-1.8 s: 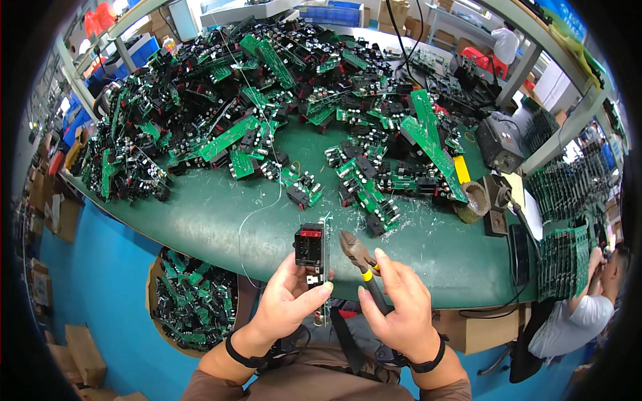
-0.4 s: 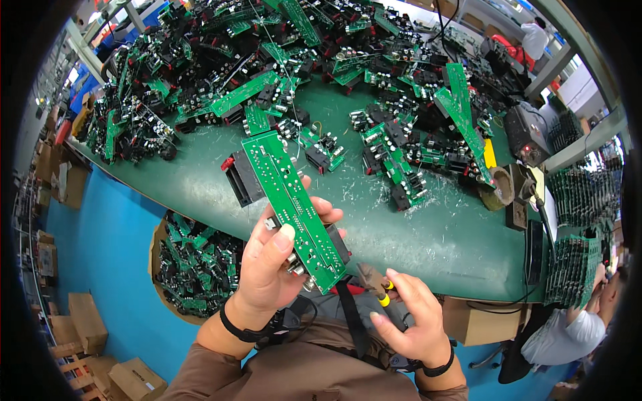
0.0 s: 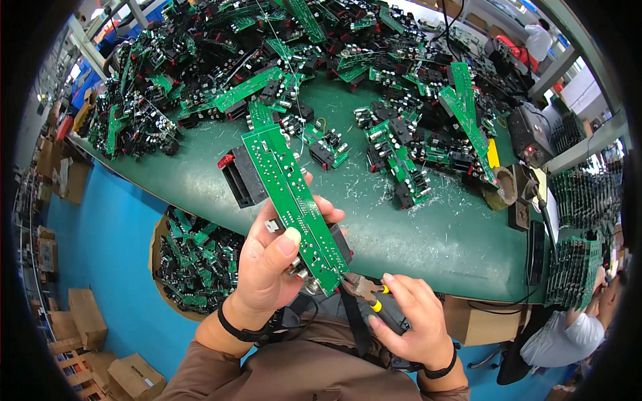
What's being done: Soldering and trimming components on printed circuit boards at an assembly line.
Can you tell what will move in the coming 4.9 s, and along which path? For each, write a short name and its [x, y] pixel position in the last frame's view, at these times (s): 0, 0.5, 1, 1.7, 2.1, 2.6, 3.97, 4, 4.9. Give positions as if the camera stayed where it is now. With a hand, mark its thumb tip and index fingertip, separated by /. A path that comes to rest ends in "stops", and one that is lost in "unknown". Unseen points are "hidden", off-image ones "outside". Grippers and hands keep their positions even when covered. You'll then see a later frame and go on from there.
green circuit board with connectors: [291, 208] [330, 222] [336, 221] [310, 207] [322, 233] [369, 234] [375, 235] stops
yellow and black cutting pliers: [377, 298] [387, 296] [385, 295] [433, 250] [440, 227] stops
soldering iron: [545, 215] [545, 215] [545, 215] [545, 215] [545, 215] [545, 215] [518, 227] [518, 227] [400, 215]
solder wire: [263, 175] [263, 175] [263, 175] [263, 175] [263, 175] [263, 175] [294, 176] [290, 178] [267, 162]
left hand: [290, 236]/[304, 174] [301, 217]/[339, 209] [313, 214]/[345, 214] [314, 229]/[319, 178] [319, 277]/[344, 190] [343, 287]/[344, 243] [305, 231]/[311, 209] [307, 231]/[312, 207] [312, 226]/[311, 204]
right hand: [377, 320]/[386, 276] [401, 300]/[401, 279] [403, 298]/[395, 277] [423, 273]/[444, 237] [423, 267]/[452, 234] [378, 287]/[417, 244] [508, 260]/[515, 247] [510, 262]/[518, 249] [462, 248]/[456, 239]

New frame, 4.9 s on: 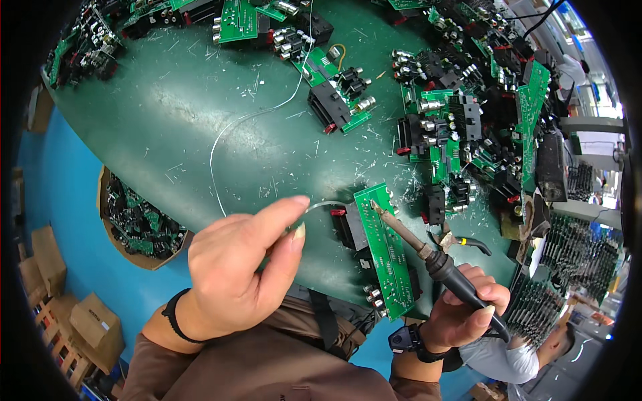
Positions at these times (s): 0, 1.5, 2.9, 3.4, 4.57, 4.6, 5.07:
green circuit board with connectors: [382, 251] [382, 251] [382, 251] [391, 262] [354, 299] [347, 300] [267, 280]
soldering iron: [444, 269] [445, 266] [506, 277] [506, 278] [503, 277] [503, 278] [544, 281]
solder wire: [219, 138] [231, 127] [256, 127] stops
left hand: [295, 232]/[301, 201] [293, 221]/[302, 185] [329, 247]/[349, 180] [343, 251]/[354, 194] [281, 274]/[249, 217] [274, 271]/[243, 211] [218, 250]/[188, 177]
right hand: [489, 319]/[479, 291] [489, 312]/[479, 287] [479, 315]/[496, 298] [477, 311]/[492, 296] [475, 300]/[488, 290] [474, 300]/[488, 290] [544, 299]/[543, 286]

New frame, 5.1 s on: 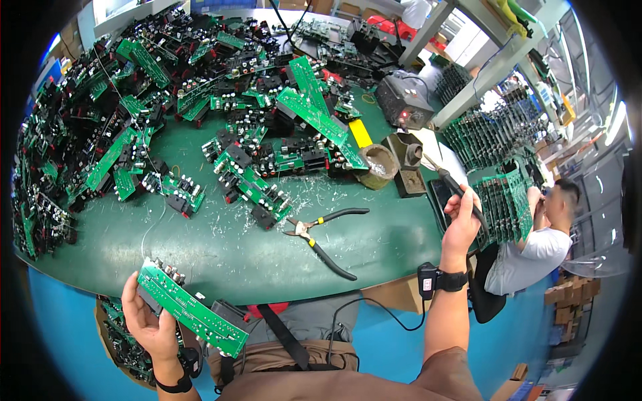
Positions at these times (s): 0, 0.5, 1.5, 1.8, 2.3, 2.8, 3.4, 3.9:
green circuit board with connectors: [191, 309] [84, 318] [153, 286] [154, 288] [152, 283] hidden hidden hidden
yellow and black cutting pliers: [316, 232] [316, 232] [366, 232] [365, 230] [365, 232] [355, 221] [341, 238] [352, 240]
green circuit board with connectors: [253, 190] [253, 190] [253, 190] [253, 190] [253, 190] [253, 190] [255, 188] [238, 198]
left hand: [164, 305]/[134, 272] [93, 320]/[102, 299] [150, 288]/[166, 291] [152, 293]/[168, 302] [160, 292]/[177, 305] [178, 305]/[174, 296] [250, 176]/[227, 129] [212, 204]/[184, 144]
right hand: [469, 194]/[461, 187] [366, 234]/[371, 197] [378, 234]/[378, 212] [378, 234]/[379, 213] [380, 238]/[379, 218] [368, 246]/[360, 219] [336, 266]/[340, 230] [341, 265]/[339, 231]

